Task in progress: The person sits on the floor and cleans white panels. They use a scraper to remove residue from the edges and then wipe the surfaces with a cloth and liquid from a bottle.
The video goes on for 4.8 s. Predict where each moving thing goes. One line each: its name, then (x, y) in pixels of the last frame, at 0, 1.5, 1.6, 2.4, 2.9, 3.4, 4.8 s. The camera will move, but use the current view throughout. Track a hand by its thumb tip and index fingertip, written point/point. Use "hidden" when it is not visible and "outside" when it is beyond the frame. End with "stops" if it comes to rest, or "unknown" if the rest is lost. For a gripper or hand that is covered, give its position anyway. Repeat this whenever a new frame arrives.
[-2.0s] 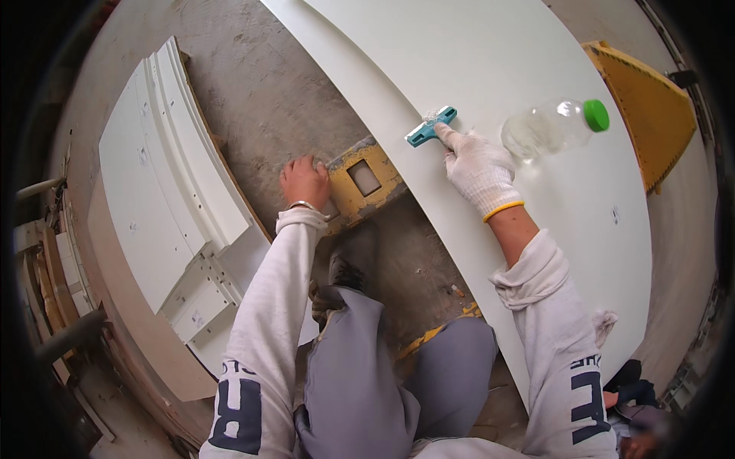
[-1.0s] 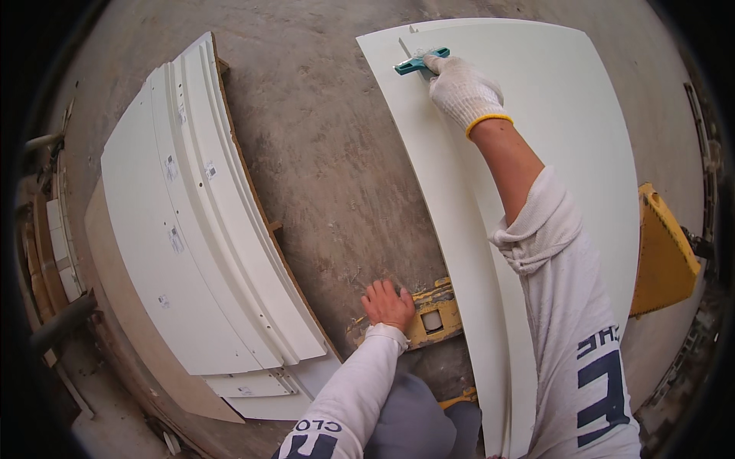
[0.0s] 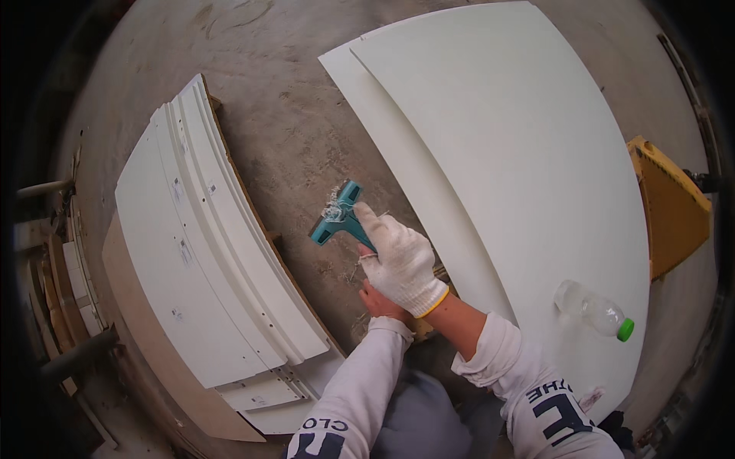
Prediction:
teal hand scraper: (340, 218) (461, 445) (466, 446) (534, 431) (550, 420) (551, 434) (514, 457)
large white panel with barcode label: (534, 212) (534, 212) (534, 212) (581, 310) (572, 302) stops
left hand: (402, 277)/(390, 272) outside/(521, 455) outside/(520, 453) (533, 418)/(545, 405) (529, 399)/(547, 401) (532, 416)/(545, 419) (532, 414)/(542, 419)
right hand: (369, 249)/(365, 206) (458, 446)/(457, 443) (464, 446)/(463, 443) (535, 429)/(536, 429) (551, 418)/(552, 415) (554, 429)/(553, 431) (513, 456)/(517, 453)

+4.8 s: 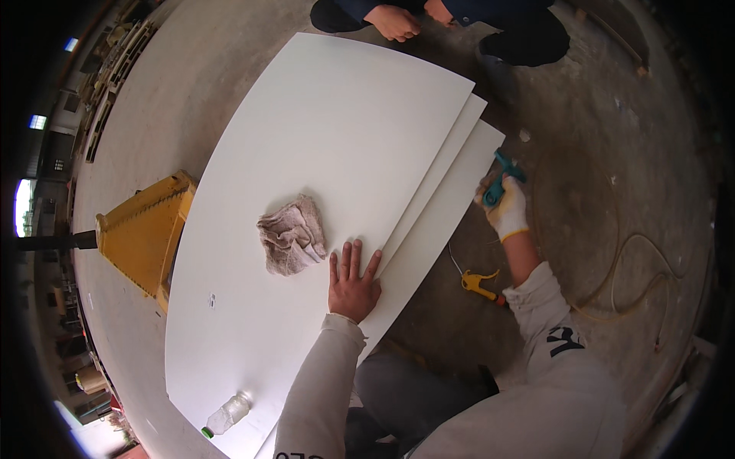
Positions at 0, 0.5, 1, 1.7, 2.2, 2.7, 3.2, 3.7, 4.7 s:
teal hand scraper: (505, 174) (462, 257) (501, 269) (497, 256) (474, 247) (505, 263) (524, 263) hidden hidden
large white panel with barcode label: (281, 270) (281, 270) (281, 270) (281, 270) (281, 270) (281, 270) (281, 270) (281, 270) (277, 301)
left hand: (375, 281)/(379, 250) (371, 275)/(375, 246) (384, 302)/(374, 272) (350, 371)/(338, 346) (338, 359)/(340, 346) (207, 259)/(195, 253) (193, 240)/(183, 237) (191, 242)/(181, 243) (174, 309)/(172, 313)
right hand: (505, 174)/(493, 176) (462, 273)/(454, 268) (501, 277)/(499, 274) (498, 264)/(503, 256) (470, 260)/(474, 246) (494, 271)/(505, 254) (513, 275)/(521, 266) (533, 267)/(546, 254) (536, 257)/(537, 265)

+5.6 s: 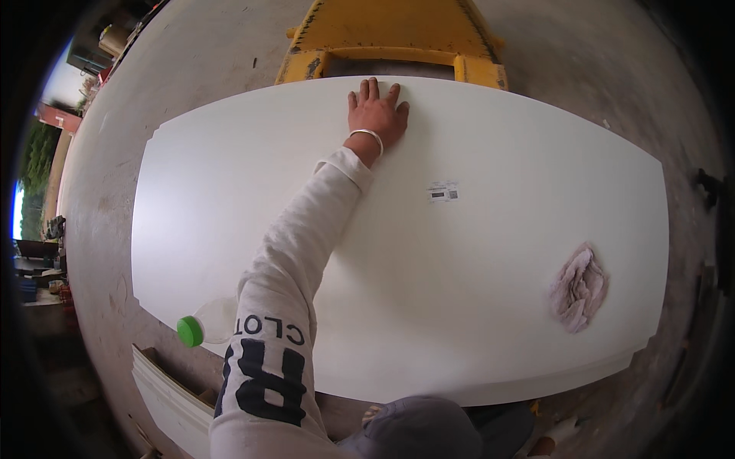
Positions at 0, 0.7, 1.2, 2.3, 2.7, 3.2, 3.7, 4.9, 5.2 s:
teal hand scraper: hidden (577, 200) (571, 204) (609, 157) (526, 126) (406, 108) (288, 111) (179, 140) (182, 136)
large white panel with barcode label: (402, 229) (410, 274) (405, 289) (400, 267) stops
left hand: (401, 103)/(395, 84) (410, 130)/(401, 96) (403, 133)/(404, 99) (350, 176)/(313, 176) (367, 177)/(325, 175) (240, 176)/(228, 168) (221, 194)/(206, 179) (228, 190)/(212, 178) (228, 187)/(213, 175)
right hand: (583, 415)/(582, 412) (582, 205)/(585, 187) (578, 213)/(580, 189) (626, 169)/(610, 145) (552, 135)/(526, 116) (434, 107)/(406, 102) (305, 105)/(286, 103) (182, 130)/(178, 134) (187, 122)/(179, 133)

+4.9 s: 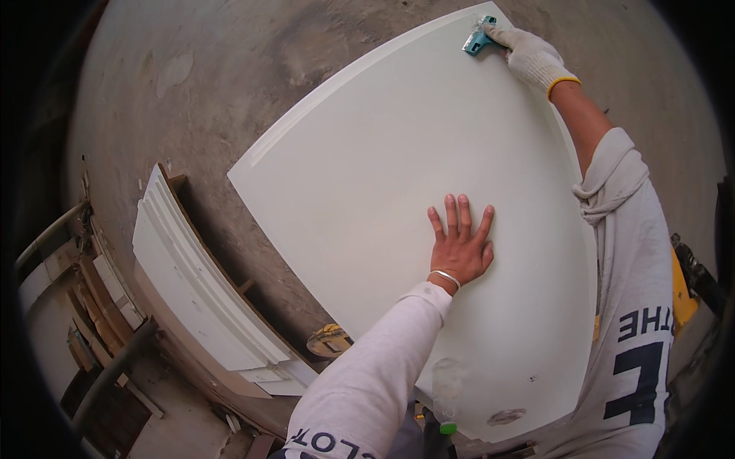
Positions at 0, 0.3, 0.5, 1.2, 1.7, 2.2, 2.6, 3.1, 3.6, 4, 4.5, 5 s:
teal hand scraper: (480, 37) (483, 30) (487, 31) (302, 136) (255, 195) (254, 292) (506, 345) (522, 394) (545, 379) (575, 344) (578, 368) (581, 381)
left hand: (488, 242)/(490, 206) (492, 242)/(494, 205) (496, 243)/(497, 206) (500, 239)/(500, 207) (501, 237)/(502, 205) (488, 234)/(488, 198) (452, 207)/(459, 178) (570, 297)/(585, 281) (539, 386)/(547, 375) (568, 343)/(579, 344) (578, 366)/(580, 369) (582, 379)/(582, 381)
right hand: (506, 46)/(486, 27) (514, 37)/(484, 20) (507, 31)/(485, 22) (299, 130)/(319, 116) (252, 186)/(255, 176) (277, 296)/(270, 289) (502, 344)/(535, 325) (515, 399)/(517, 393) (534, 389)/(536, 377) (518, 407)/(526, 409) stops

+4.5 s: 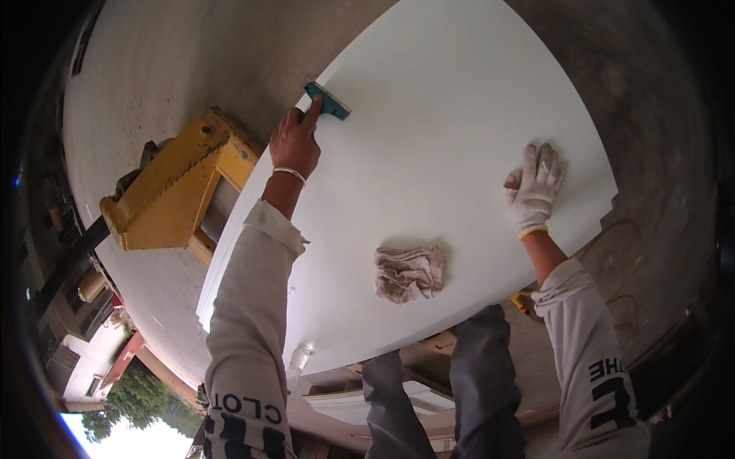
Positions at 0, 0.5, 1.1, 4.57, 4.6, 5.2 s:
teal hand scraper: (325, 102) (384, 10) outside hidden hidden hidden
clear plastic bottle with green cap: (299, 363) (299, 363) (299, 363) (299, 363) (299, 363) (282, 348)
pinkish-grey cloth: (410, 273) (410, 273) (410, 273) (399, 270) (398, 277) (280, 354)
left hand: (309, 128)/(320, 100) (378, 22)/(396, 2) (401, 1)/outside (321, 363)/(310, 365) (317, 361)/(305, 361) (300, 342)/(289, 342)
right hand: (512, 176)/(532, 144) (498, 184)/(518, 151) (496, 186)/(511, 156) (416, 273)/(421, 250) (412, 274)/(424, 250) (295, 333)/(291, 319)

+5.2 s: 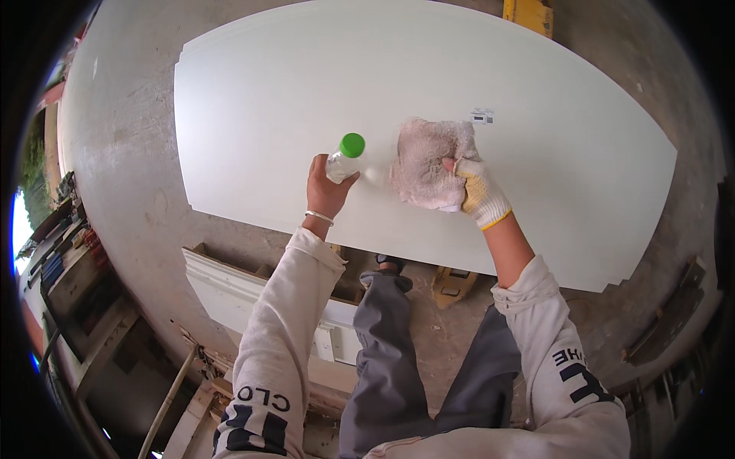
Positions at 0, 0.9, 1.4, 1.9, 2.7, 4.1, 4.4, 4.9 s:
clear plastic bottle with green cap: (343, 161) (401, 151) (424, 161) (370, 122) hidden (472, 113) stops
pinkish-grey cloth: (433, 163) (488, 160) (481, 167) (466, 202) (519, 247) (671, 136) (639, 247) (640, 110)
large white panel with barcode label: (425, 132) (425, 132) (425, 132) (425, 132) (425, 132) (451, 149) (468, 162) (474, 165)
left hand: (357, 174)/(337, 162) (374, 154)/(384, 144) (397, 166)/(399, 158) (375, 128)/(353, 116) (567, 133)/(570, 115) (599, 146)/(613, 119) (597, 153)/(608, 121) (601, 159)/(608, 126)
right hand: (447, 159)/(439, 140) (530, 157)/(491, 138) (521, 163)/(484, 147) (508, 198)/(477, 184) (505, 259)/(511, 245) (666, 136)/(672, 137) (633, 243)/(642, 239) (634, 117)/(633, 107)

